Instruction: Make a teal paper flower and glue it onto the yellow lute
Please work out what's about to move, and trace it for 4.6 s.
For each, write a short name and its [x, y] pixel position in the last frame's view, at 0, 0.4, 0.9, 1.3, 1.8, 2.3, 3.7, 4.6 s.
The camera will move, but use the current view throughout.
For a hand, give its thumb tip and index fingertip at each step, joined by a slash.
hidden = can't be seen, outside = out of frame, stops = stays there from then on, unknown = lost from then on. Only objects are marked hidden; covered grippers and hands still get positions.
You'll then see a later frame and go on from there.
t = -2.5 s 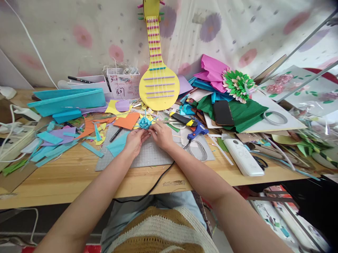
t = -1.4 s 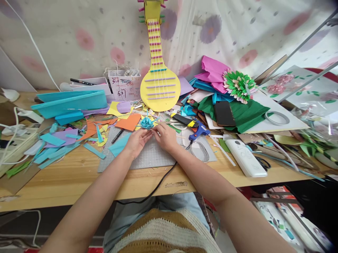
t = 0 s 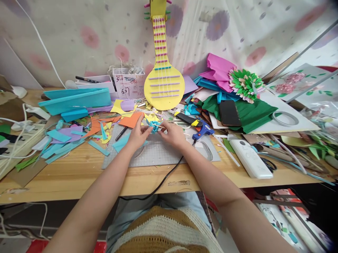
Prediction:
thin wooden stick: [160, 127] [157, 128] [153, 129] [154, 132] hidden hidden hidden hidden
left hand: [152, 128]/[145, 116] [148, 130]/[144, 118] [154, 136]/[153, 124] [154, 135]/[155, 127] [153, 133]/[154, 131] [152, 133]/[154, 131] [153, 132]/[155, 129] [154, 130]/[155, 128]

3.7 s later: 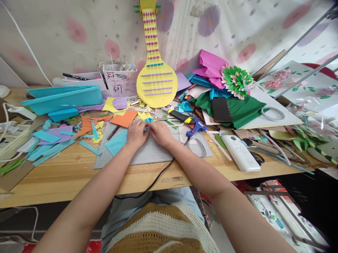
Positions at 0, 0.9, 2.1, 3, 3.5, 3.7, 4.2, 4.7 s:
left hand: [146, 130]/[148, 127] [147, 128]/[148, 126] [146, 131]/[146, 129] [148, 131]/[147, 133] [148, 130]/[147, 132] [149, 132]/[147, 132] [149, 127]/[150, 124] [148, 119]/[147, 117]
right hand: [151, 128]/[149, 130] [150, 129]/[150, 128] [151, 130]/[150, 131] [153, 132]/[150, 129] [151, 131]/[150, 131] [152, 131]/[151, 132] [153, 126]/[153, 127] [152, 116]/[152, 117]

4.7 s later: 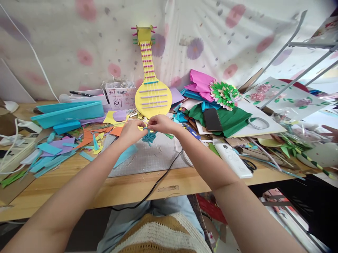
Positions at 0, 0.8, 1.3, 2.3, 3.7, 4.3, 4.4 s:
left hand: [145, 130]/[145, 128] [143, 129]/[144, 130] [141, 131]/[140, 132] [139, 132]/[138, 133] [144, 132]/[143, 134] stops
right hand: [149, 128]/[149, 129] [151, 129]/[149, 129] [148, 130]/[146, 131] [144, 132]/[142, 132] [148, 132]/[147, 133] stops

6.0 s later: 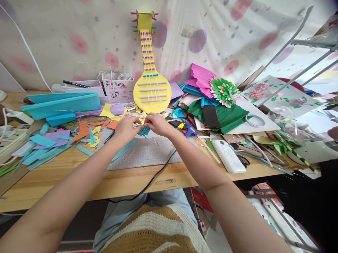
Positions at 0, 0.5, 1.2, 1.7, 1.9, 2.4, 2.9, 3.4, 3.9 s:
teal paper flower: [144, 131] [144, 132] [143, 131] [143, 131] [143, 131] [143, 128] [142, 123] [140, 121] [139, 120]
right hand: [146, 125]/[145, 126] [145, 126]/[145, 126] [143, 125]/[144, 125] [144, 125]/[145, 126] [145, 125]/[145, 125] [144, 125]/[144, 126] [145, 120]/[146, 122] [145, 126]/[144, 128] [148, 127]/[152, 120]

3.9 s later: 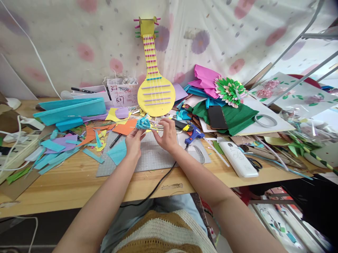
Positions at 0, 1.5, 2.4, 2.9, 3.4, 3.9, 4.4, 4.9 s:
teal paper flower: [144, 124] [151, 125] [149, 125] [147, 124] [147, 127] [140, 127] [148, 137] [153, 135]
thin wooden stick: [157, 129] [167, 126] [166, 127] [166, 128] [162, 128] [167, 124] [167, 130] [161, 136]
left hand: [143, 128]/[142, 127] [150, 132]/[150, 131] [150, 129]/[149, 131] [148, 130]/[147, 130] [142, 125]/[147, 128] [137, 129]/[138, 127] [146, 130]/[148, 131] [153, 129]/[151, 126]
right hand: [153, 130]/[156, 123] [152, 129]/[160, 127] [152, 128]/[159, 127] [151, 129]/[158, 128] [152, 129]/[155, 129] [166, 121]/[168, 123] [166, 124]/[165, 125] [154, 131]/[157, 132]

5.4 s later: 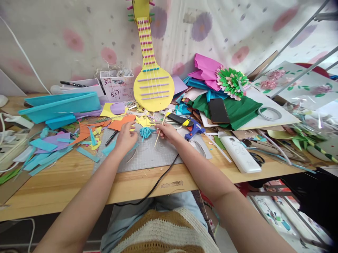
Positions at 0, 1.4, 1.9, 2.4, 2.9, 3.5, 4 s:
thin wooden stick: [160, 129] [146, 131] [146, 132] [146, 132] [145, 131] [145, 132] hidden
left hand: [135, 135]/[137, 124] [143, 144]/[140, 128] [140, 137]/[140, 129] [141, 133]/[142, 129] stops
right hand: [154, 125]/[157, 128] [152, 134]/[149, 131] [150, 134]/[148, 134] [149, 130]/[149, 132] [149, 131]/[148, 133] [148, 132]/[146, 132] [145, 134]/[146, 133]

